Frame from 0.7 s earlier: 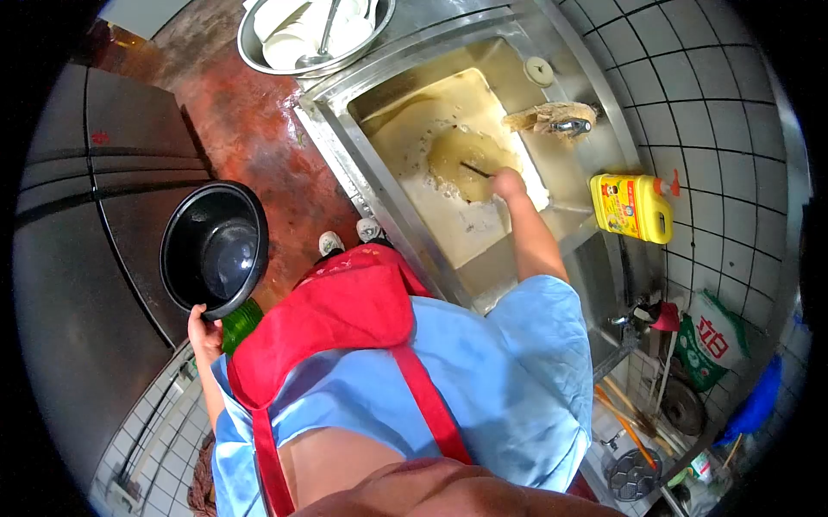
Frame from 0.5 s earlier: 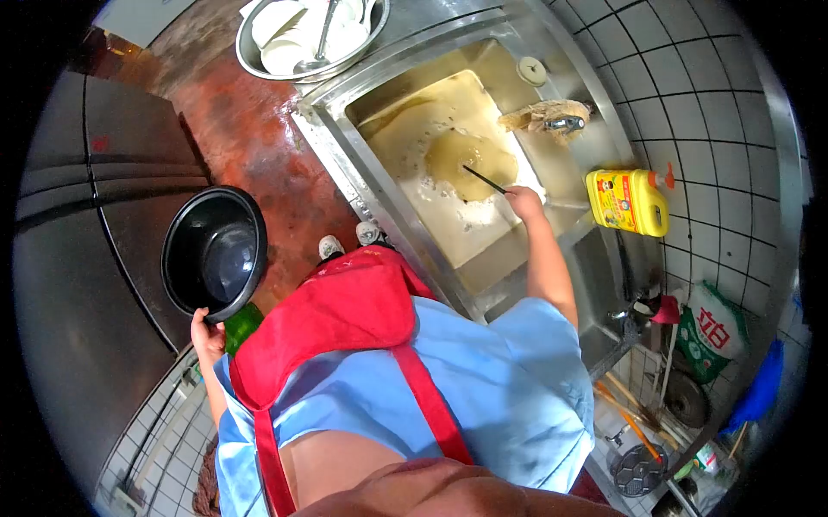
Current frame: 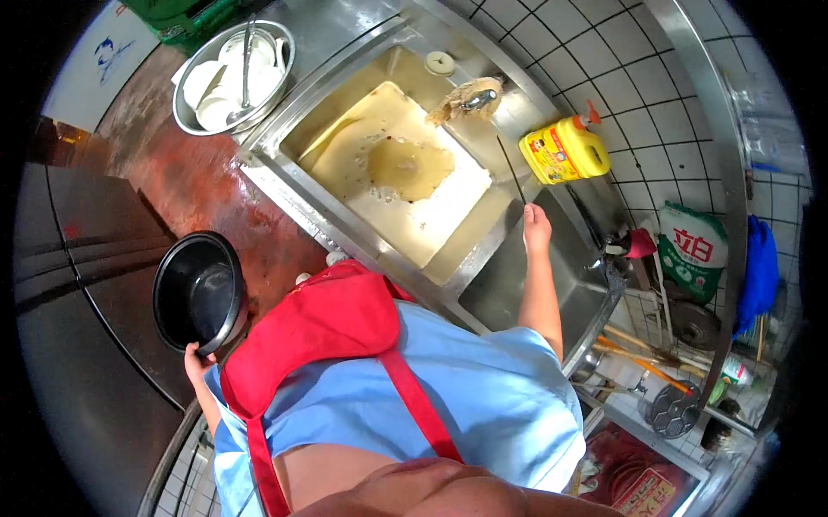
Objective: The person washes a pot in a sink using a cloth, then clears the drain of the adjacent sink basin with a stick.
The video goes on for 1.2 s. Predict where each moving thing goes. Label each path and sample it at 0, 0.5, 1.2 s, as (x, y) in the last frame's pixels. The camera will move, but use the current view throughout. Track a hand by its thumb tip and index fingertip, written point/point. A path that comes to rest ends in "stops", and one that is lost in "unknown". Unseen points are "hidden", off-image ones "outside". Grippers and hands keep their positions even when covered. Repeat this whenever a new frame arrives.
thin dark stick: (512, 172) (554, 245) hidden
right hand: (528, 207)/(529, 205) (561, 263)/(558, 256) (561, 208)/(556, 206)

